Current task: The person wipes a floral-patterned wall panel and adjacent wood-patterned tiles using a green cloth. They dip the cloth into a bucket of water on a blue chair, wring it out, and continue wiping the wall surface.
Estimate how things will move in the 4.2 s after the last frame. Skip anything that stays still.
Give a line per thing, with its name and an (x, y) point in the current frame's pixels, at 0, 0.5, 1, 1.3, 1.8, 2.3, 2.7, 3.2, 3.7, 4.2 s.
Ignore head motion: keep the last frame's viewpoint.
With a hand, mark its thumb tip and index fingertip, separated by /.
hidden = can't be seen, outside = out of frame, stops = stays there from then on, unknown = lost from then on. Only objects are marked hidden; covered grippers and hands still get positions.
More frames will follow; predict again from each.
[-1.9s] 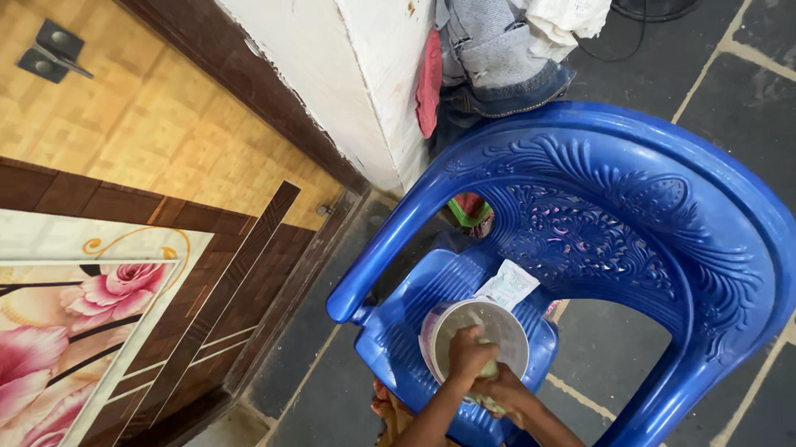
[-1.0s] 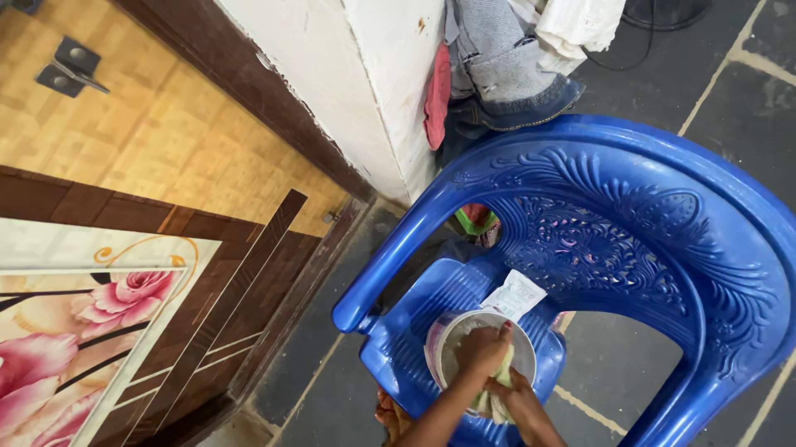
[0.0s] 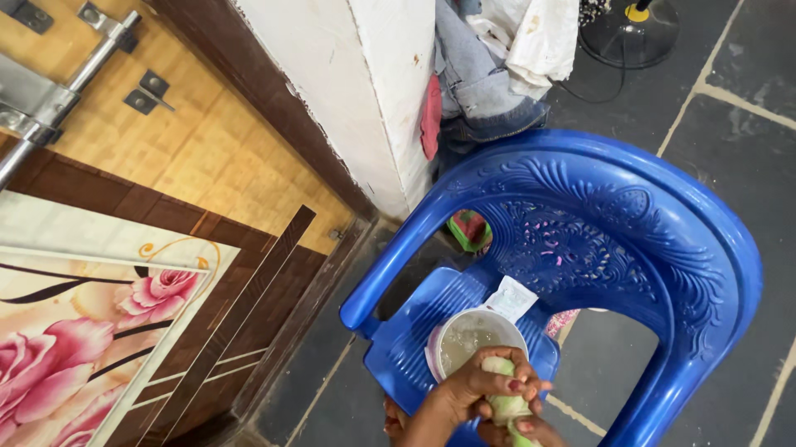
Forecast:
green and white cloth: (505, 395) (505, 370) hidden hidden hidden hidden hidden (503, 341) (494, 361) (399, 410)
left hand: (514, 385)/(515, 383) (532, 349)/(515, 354) (500, 323)/(497, 336) (492, 320)/(491, 338) (493, 315)/(493, 334) (491, 311)/(492, 330) (491, 307)/(492, 324) (494, 314)/(495, 324) (489, 359)/(463, 331) (364, 398)/(357, 385)
right hand: (506, 410)/(488, 389) (482, 391)/(486, 378) (465, 359)/(478, 339) (461, 358)/(474, 340) (468, 353)/(480, 340) (465, 352)/(474, 341) (469, 349)/(476, 340) (477, 353)/(501, 330) (515, 371)/(512, 346) (450, 385)/(443, 357)

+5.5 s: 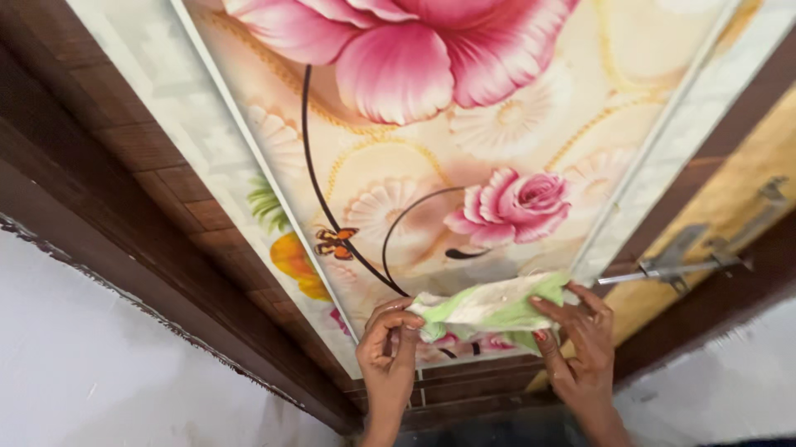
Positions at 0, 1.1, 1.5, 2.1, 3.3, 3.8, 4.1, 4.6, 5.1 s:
green and white cloth: (491, 309) (412, 290) (468, 273) (402, 270) (356, 310) (395, 271) (374, 279) (494, 278) (525, 313)
left hand: (414, 321)/(417, 321) (373, 323)/(353, 308) (381, 321)/(376, 307) (366, 338)/(371, 309) (342, 348)/(313, 329) (354, 355)/(326, 332) (367, 352)/(343, 325) (405, 318)/(407, 302) (496, 282)/(503, 261)
right hand: (536, 329)/(539, 302) (395, 298)/(414, 276) (451, 273)/(464, 260) (377, 287)/(397, 267) (333, 316)/(322, 308) (374, 287)/(370, 271) (349, 300)/(346, 281) (468, 288)/(485, 266) (499, 323)/(514, 310)

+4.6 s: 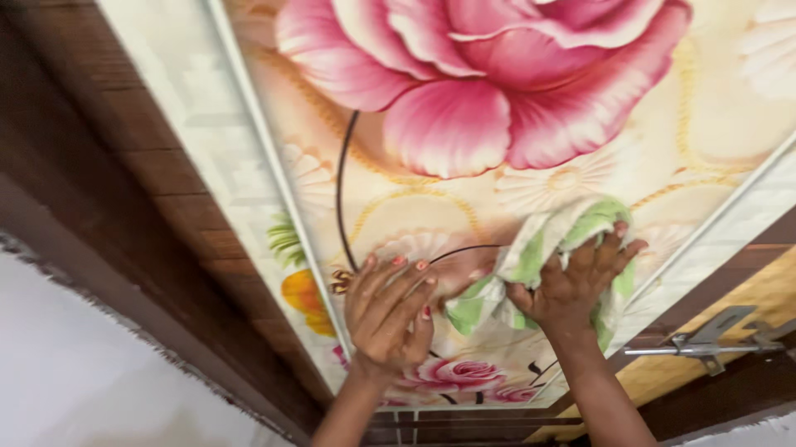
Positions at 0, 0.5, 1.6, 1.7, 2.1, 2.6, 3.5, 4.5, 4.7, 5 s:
green and white cloth: (553, 261) (565, 332) (621, 330) (632, 319) (622, 278) (680, 273) (629, 278) (620, 252) (597, 250) (631, 230)
left hand: (418, 298)/(426, 270) (555, 267)/(573, 232) (552, 272)/(569, 239) (551, 273)/(567, 239) (547, 274)/(565, 242) (554, 275)/(571, 241) (543, 275)/(564, 244) (544, 290)/(551, 247) (536, 295)/(545, 253) (444, 273)/(433, 231)
right hand: (506, 276)/(546, 238) (528, 342)/(548, 327) (592, 336)/(650, 314) (602, 320)/(671, 297) (559, 295)/(635, 277) (647, 269)/(734, 280) (568, 274)/(649, 260) (560, 251)/(623, 229) (538, 258)/(569, 247) (612, 230)/(629, 189)

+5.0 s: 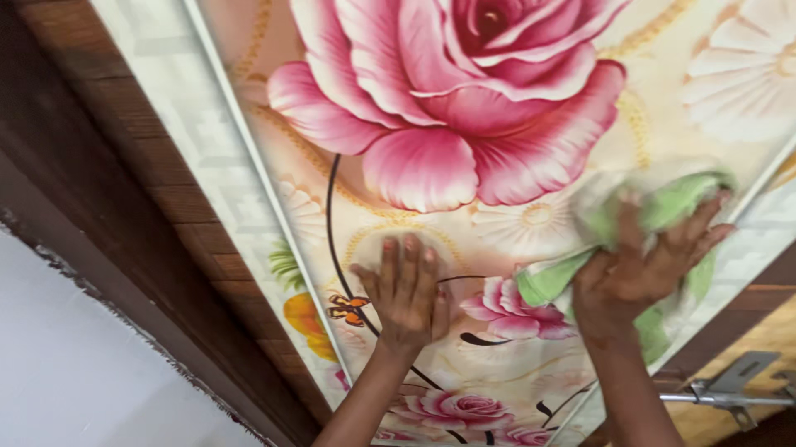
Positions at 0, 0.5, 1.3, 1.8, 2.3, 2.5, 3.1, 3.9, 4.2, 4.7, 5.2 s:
green and white cloth: (634, 242) (480, 266) (318, 282) (266, 273) (279, 279) (248, 266) (246, 301) (375, 330) (416, 326) (536, 360) (665, 367)
left hand: (442, 290)/(428, 249) (372, 276)/(368, 237) (239, 307)/(209, 271) (220, 319)/(192, 281) (274, 328)/(248, 298) (282, 330)/(263, 303) (209, 370)/(214, 355) (304, 381)/(273, 328) (357, 395)/(346, 345) (481, 406)/(475, 367) (550, 376)/(532, 328)
right hand: (615, 243)/(626, 199) (426, 257)/(432, 231) (288, 268)/(259, 257) (244, 252)/(216, 237) (246, 268)/(241, 236) (210, 244)/(186, 214) (195, 308)/(161, 290) (357, 334)/(327, 313) (392, 331)/(375, 302) (499, 362)/(489, 335) (617, 369)/(629, 336)

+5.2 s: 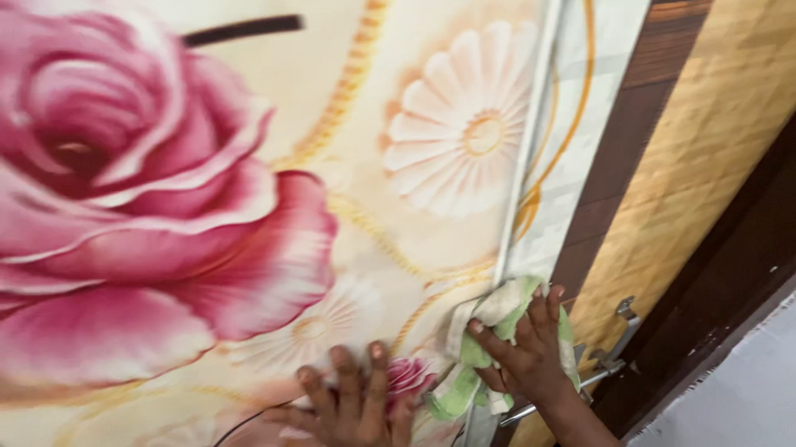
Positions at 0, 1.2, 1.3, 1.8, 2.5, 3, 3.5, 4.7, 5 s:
green and white cloth: (504, 341) (622, 226) (645, 229) (529, 312) (724, 221) (610, 250) (586, 239) (566, 243) (504, 312)
left hand: (406, 388)/(376, 344) (390, 363)/(391, 364) (393, 364)/(393, 363) (425, 361)/(415, 336) (417, 347)/(395, 312) (414, 346)/(389, 316) (411, 354)/(388, 318) (399, 364)/(387, 330) (384, 375)/(377, 338)
right hand: (470, 356)/(470, 321) (590, 225)/(637, 169) (619, 224)/(675, 172) (486, 316)/(523, 271) (726, 197)/(788, 174) (592, 241)/(644, 202) (543, 240)/(585, 186) (515, 241)/(561, 190) (439, 316)/(462, 266)

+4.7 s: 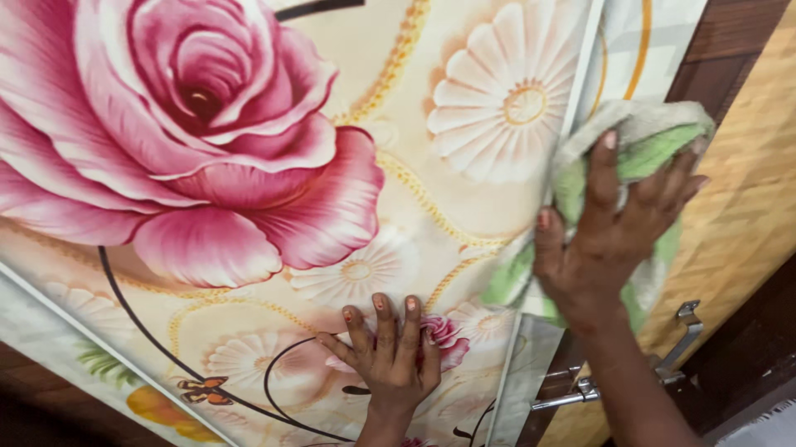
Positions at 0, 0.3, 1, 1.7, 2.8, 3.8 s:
green and white cloth: (603, 205) (529, 282) (448, 287) (373, 318) (10, 284) (137, 280)
left hand: (426, 332)/(411, 299) (408, 342)/(399, 307) (302, 361)/(291, 314) (198, 319)/(167, 272) (22, 436)/outside (135, 394)/outside
right hand: (543, 205)/(597, 144) (461, 286)/(482, 234) (392, 286)/(416, 231) (327, 322)/(308, 277) outside (99, 319)/(30, 265)

